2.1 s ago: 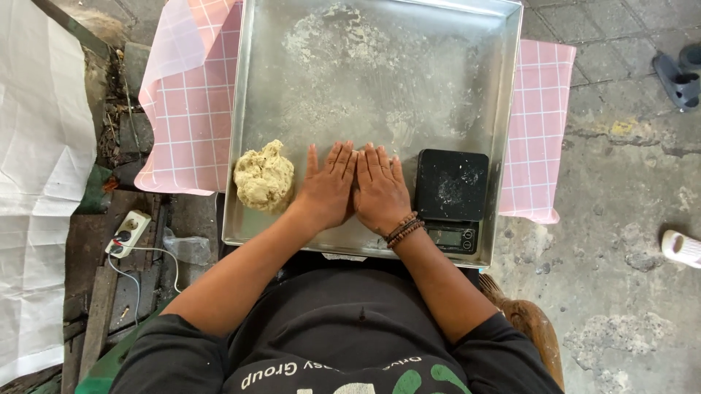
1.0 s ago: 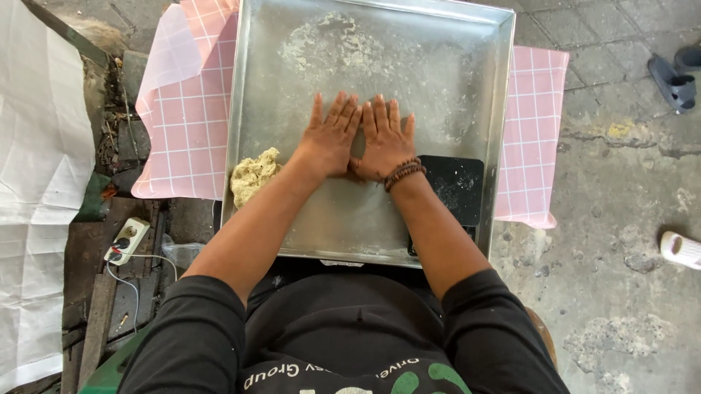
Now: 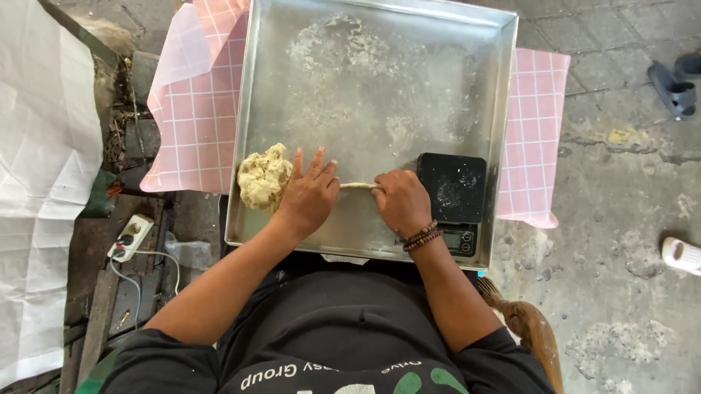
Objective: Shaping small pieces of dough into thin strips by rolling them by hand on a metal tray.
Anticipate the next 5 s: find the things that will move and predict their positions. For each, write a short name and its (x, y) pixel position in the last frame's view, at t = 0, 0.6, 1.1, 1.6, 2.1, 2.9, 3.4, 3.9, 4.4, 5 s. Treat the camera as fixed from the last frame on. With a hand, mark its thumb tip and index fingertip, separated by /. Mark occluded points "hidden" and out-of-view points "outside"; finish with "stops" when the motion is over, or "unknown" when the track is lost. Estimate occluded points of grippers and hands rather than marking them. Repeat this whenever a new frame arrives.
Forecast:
small thin dough strip: (359, 186) hidden hidden (365, 147) (363, 161) (361, 182) (360, 174) (359, 167) (351, 179) (361, 163)
left hand: (331, 187)/(335, 180) (341, 210)/(356, 163) (346, 207)/(358, 161) (344, 176)/(359, 129) (345, 160)/(361, 119) (337, 185)/(341, 175) (343, 209)/(353, 169) (343, 193)/(350, 153) (339, 209)/(347, 174) (339, 179)/(347, 149)
right hand: (373, 188)/(377, 183) (359, 211)/(364, 167) (355, 201)/(362, 162) (364, 175)/(374, 127) (363, 157)/(369, 120) (376, 186)/(376, 183) (346, 209)/(360, 167) (361, 180)/(369, 154) (348, 215)/(360, 174) (367, 178)/(369, 148)

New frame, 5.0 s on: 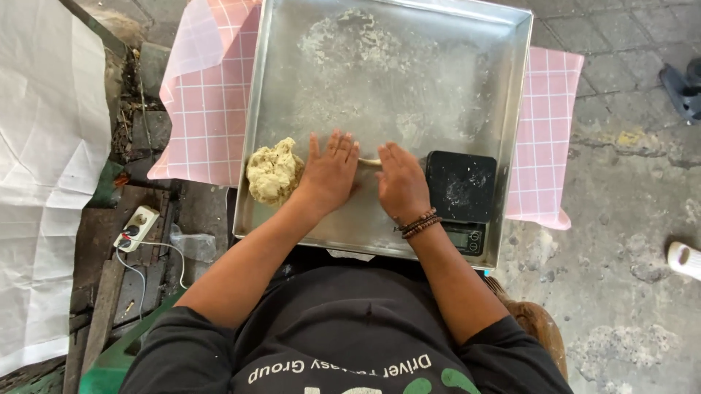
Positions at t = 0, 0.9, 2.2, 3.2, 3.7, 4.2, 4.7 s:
small thin dough strip: (369, 162) hidden (371, 140) (370, 112) (374, 104) (372, 86) hidden
left hand: (347, 177)/(356, 148) (362, 218)/(365, 178) (365, 164)/(369, 113) (363, 144)/(370, 86) (360, 115)/(362, 67) (362, 110)/(369, 66) (363, 127)/(374, 71)
right hand: (374, 177)/(378, 147) (363, 200)/(368, 169) (366, 166)/(382, 106) (362, 136)/(380, 84) (369, 117)/(391, 74) (364, 112)/(379, 66) (368, 117)/(381, 75)

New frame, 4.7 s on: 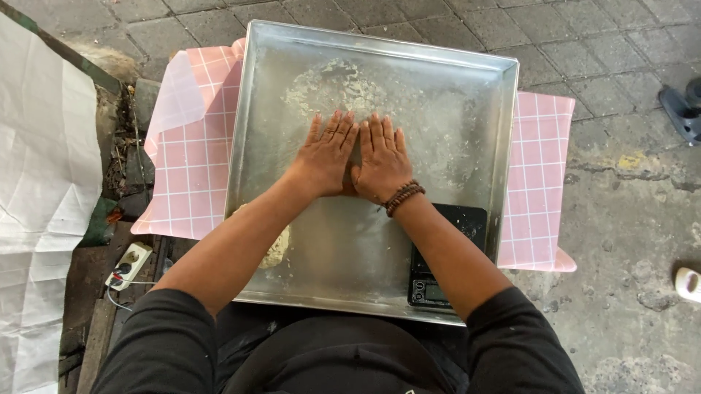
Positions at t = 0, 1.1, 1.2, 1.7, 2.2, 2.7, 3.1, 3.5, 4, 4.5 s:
small thin dough strip: hidden hidden (360, 94) (366, 110) (353, 241) (355, 232) (357, 225) (359, 218) (362, 208) hidden
left hand: (347, 179)/(357, 123) (353, 149)/(360, 84) (356, 156)/(356, 77) (331, 117)/(334, 120) (329, 244)/(329, 239) (342, 271)/(353, 239) (349, 278)/(352, 209) (345, 267)/(354, 219) (361, 263)/(359, 190) (355, 240)/(363, 189)
right hand: (353, 166)/(365, 123) (353, 133)/(367, 83) (352, 127)/(372, 74) (391, 122)/(387, 128) (373, 240)/(373, 237) (357, 274)/(356, 238) (345, 258)/(364, 208) (353, 256)/(363, 216) (357, 236)/(369, 179) (354, 232)/(368, 182)

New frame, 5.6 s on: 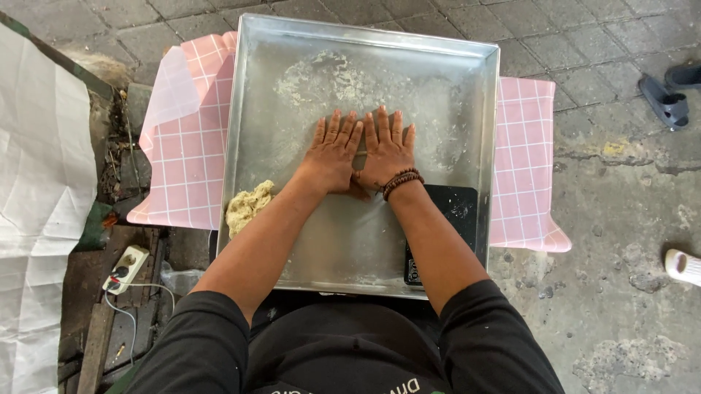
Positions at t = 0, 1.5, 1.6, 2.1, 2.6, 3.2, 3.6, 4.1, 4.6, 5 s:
small thin dough strip: (361, 153) (359, 122) (358, 122) (347, 130) (336, 211) (337, 215) (343, 222) (339, 233) (341, 233) (345, 225)
left hand: (358, 180)/(360, 123) (354, 164)/(357, 100) (354, 158)/(352, 93) (340, 129)/(338, 126) (346, 186)/(349, 186) (322, 211)/(326, 204) (338, 222)/(340, 217) (342, 224)/(337, 232) (351, 240)/(342, 227) (351, 229)/(341, 227)
right hand: (356, 176)/(369, 115) (351, 151)/(368, 101) (350, 144)/(371, 93) (357, 133)/(361, 134) (354, 203)/(349, 189) (348, 205)/(344, 209) (349, 217)/(347, 209) (346, 225)/(345, 218) (346, 236)/(343, 233) (347, 228)/(346, 222)

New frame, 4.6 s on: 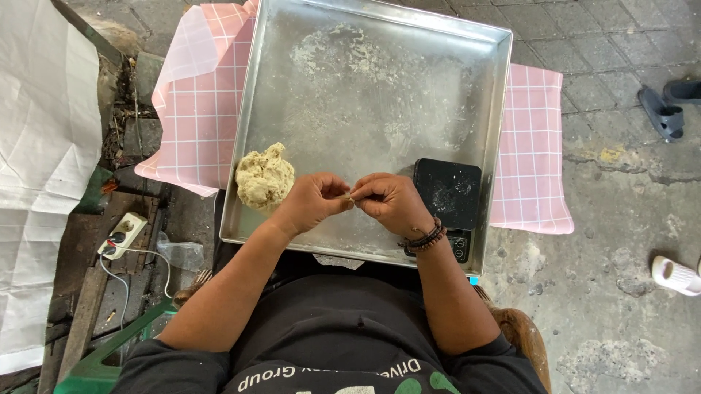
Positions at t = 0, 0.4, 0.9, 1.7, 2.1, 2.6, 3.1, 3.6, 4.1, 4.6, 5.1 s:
small thin dough strip: (349, 197) (353, 191) (349, 187) (351, 182) (351, 179) (352, 180) (350, 181) (349, 181) (354, 179) (355, 174) (350, 172)
left hand: (358, 205)/(350, 192) (359, 196)/(348, 194) (354, 198)/(349, 183) (349, 193)/(345, 185) (353, 189)/(353, 179) (354, 188)/(353, 186) (352, 192)/(353, 186) (352, 193)/(349, 190) (349, 195)/(352, 186) (340, 182)/(340, 174) (332, 174)/(334, 171)
right hand: (354, 199)/(352, 196) (355, 194)/(354, 188) (352, 192)/(352, 186) (357, 183)/(358, 179) (359, 183)/(361, 180) (361, 178)/(364, 177) (361, 179)/(363, 179) (360, 177)/(363, 177) (361, 176)/(365, 175) (369, 171)/(370, 169) (363, 172)/(365, 166)

